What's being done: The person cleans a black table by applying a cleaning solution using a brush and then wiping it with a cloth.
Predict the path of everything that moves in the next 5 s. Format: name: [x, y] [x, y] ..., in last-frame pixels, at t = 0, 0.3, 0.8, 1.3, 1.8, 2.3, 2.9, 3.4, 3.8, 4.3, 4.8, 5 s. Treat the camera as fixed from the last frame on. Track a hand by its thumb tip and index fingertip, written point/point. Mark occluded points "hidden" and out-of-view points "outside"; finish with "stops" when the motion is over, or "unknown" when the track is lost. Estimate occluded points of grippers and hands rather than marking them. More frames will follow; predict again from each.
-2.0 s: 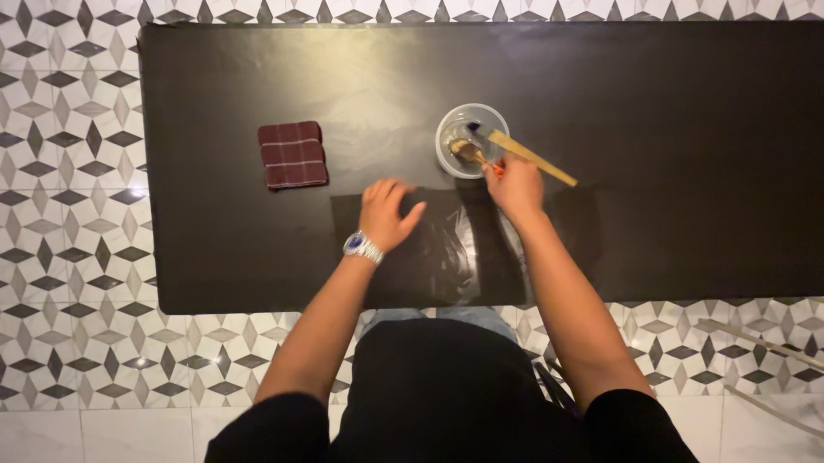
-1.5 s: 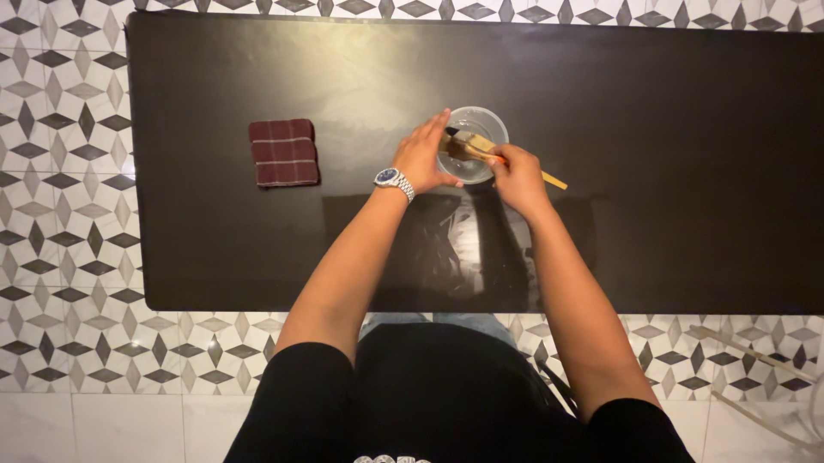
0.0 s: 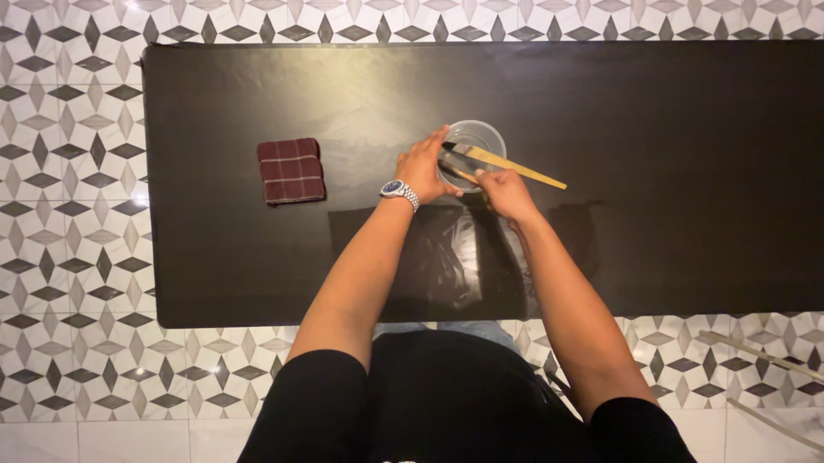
orange-handled paintbrush: [467, 176] [466, 175] [466, 171] [464, 182] [489, 200] [483, 251] [391, 230] [388, 228] [401, 227] [465, 223] [503, 220] [506, 219]
left hand: [458, 198]/[444, 124] [462, 199]/[445, 125] [459, 200]/[445, 127] [458, 205]/[443, 129] [382, 220]/[364, 192] [293, 278]/[281, 253] [297, 279]/[287, 254] [297, 280]/[287, 255] [298, 279]/[287, 254] [298, 276]/[289, 252] [303, 275]/[282, 249] [305, 275]/[284, 250]
right hand: [478, 172]/[475, 192] [470, 175]/[470, 192] [478, 170]/[474, 188] [475, 187]/[476, 208] [505, 221]/[504, 212] [483, 249]/[481, 252] [400, 226]/[394, 227] [396, 222]/[390, 224] [410, 221]/[405, 223] [475, 218]/[469, 219] [513, 216]/[508, 216] [514, 217]/[512, 220]

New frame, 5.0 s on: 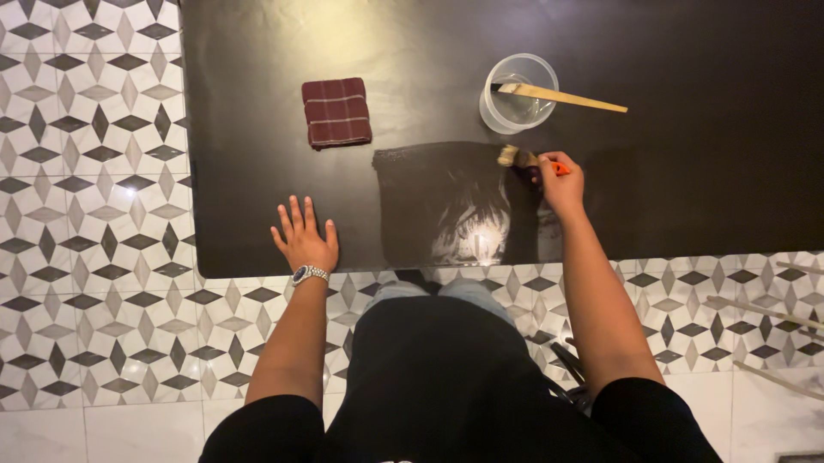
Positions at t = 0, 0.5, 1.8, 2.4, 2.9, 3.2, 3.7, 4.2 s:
orange-handled paintbrush: [533, 161] [522, 172] [406, 284] [393, 205] [389, 229] [399, 280] [475, 251] [437, 262]
right hand: [541, 158]/[539, 162] [520, 188]/[519, 170] [403, 306]/[403, 293] [394, 226]/[391, 208] [394, 255]/[390, 235] [412, 313]/[399, 292] [484, 253]/[482, 251] [430, 286]/[429, 276]

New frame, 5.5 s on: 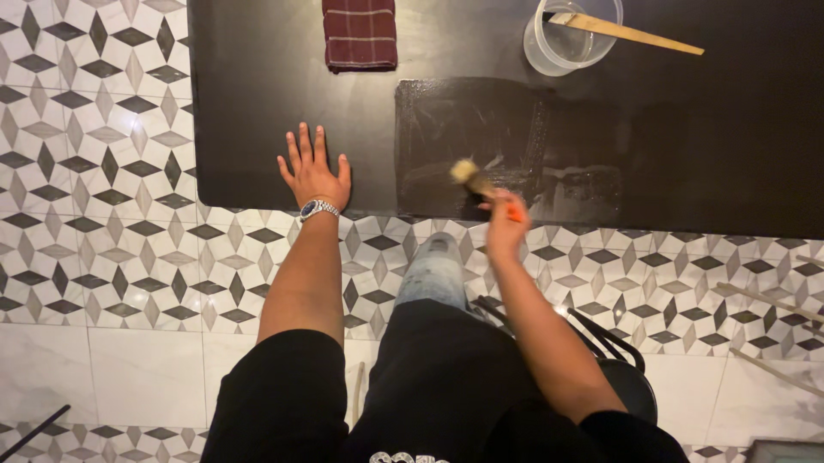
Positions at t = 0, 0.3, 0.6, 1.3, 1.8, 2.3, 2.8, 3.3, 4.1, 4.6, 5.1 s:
orange-handled paintbrush: [487, 190] [518, 192] [426, 188] [459, 175] [535, 162] [418, 169] [525, 147] [459, 127] [433, 140] [520, 124] [435, 179]
right hand: [500, 194]/[494, 193] [512, 200]/[514, 197] [423, 202]/[425, 191] [449, 186]/[454, 171] [548, 161]/[543, 158] [415, 185]/[416, 172] [525, 153]/[531, 148] [469, 123]/[463, 123] [426, 154]/[427, 143] [507, 135]/[517, 123] [434, 198]/[432, 183]

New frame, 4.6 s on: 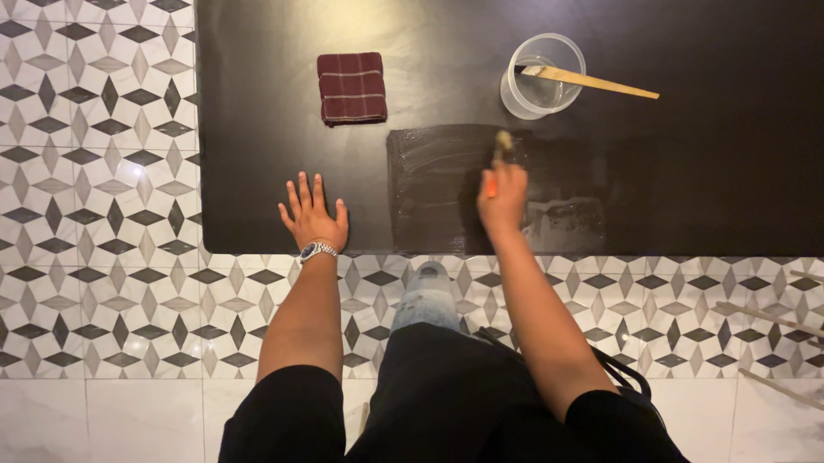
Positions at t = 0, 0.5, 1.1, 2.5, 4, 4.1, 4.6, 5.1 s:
orange-handled paintbrush: [498, 162] [422, 216] [419, 180] [461, 232] [517, 170] [511, 205] [533, 157] [536, 196]
right hand: [487, 173]/[496, 161] [422, 234]/[420, 220] [419, 193]/[419, 185] [464, 239]/[461, 234] [515, 179]/[514, 169] [509, 215]/[512, 210] [534, 164]/[536, 156] [536, 191]/[541, 188]

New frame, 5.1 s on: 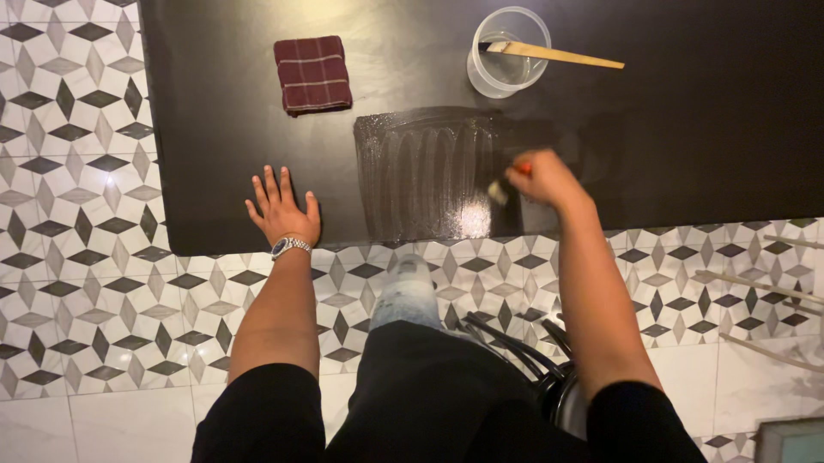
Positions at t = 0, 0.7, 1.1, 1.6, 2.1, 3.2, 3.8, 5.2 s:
orange-handled paintbrush: [511, 180] [465, 152] [408, 218] [393, 233] [401, 223] [477, 158] [513, 171] [404, 160]
right hand: [511, 175]/[516, 171] [466, 165]/[464, 157] [408, 219]/[408, 215] [395, 242]/[396, 237] [405, 223]/[402, 218] [478, 174]/[476, 164] [513, 179]/[513, 169] [406, 176]/[402, 164]

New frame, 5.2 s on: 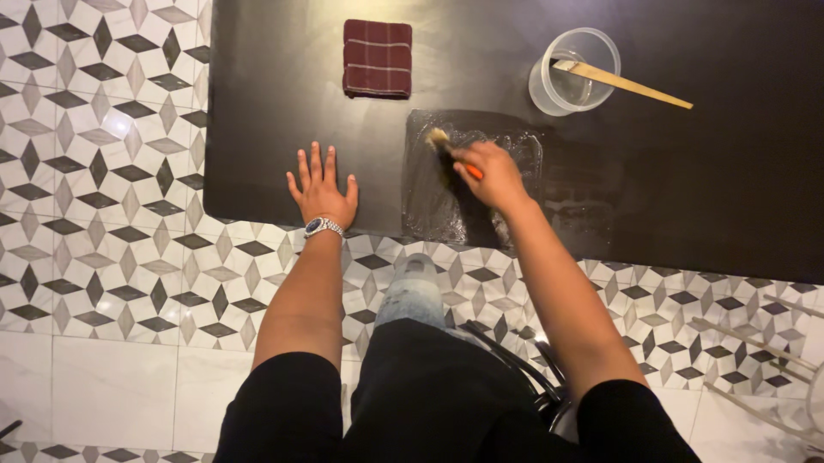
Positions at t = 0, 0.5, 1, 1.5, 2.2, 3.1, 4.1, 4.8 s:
orange-handled paintbrush: [456, 154] [474, 173] [506, 202] [545, 227] [481, 162] [417, 233] [484, 202] [545, 164]
left hand: [350, 178]/[330, 147] [350, 178]/[330, 147] [349, 176]/[330, 144] [347, 174]/[328, 142] [347, 179]/[326, 147] [347, 188]/[327, 156] [352, 186]/[331, 155] [366, 203]/[340, 174]
right hand: [455, 170]/[452, 158] [473, 186]/[471, 175] [512, 207]/[509, 195] [547, 233]/[546, 227] [475, 182]/[474, 172] [423, 251]/[425, 247] [485, 210]/[480, 198] [541, 180]/[540, 171]

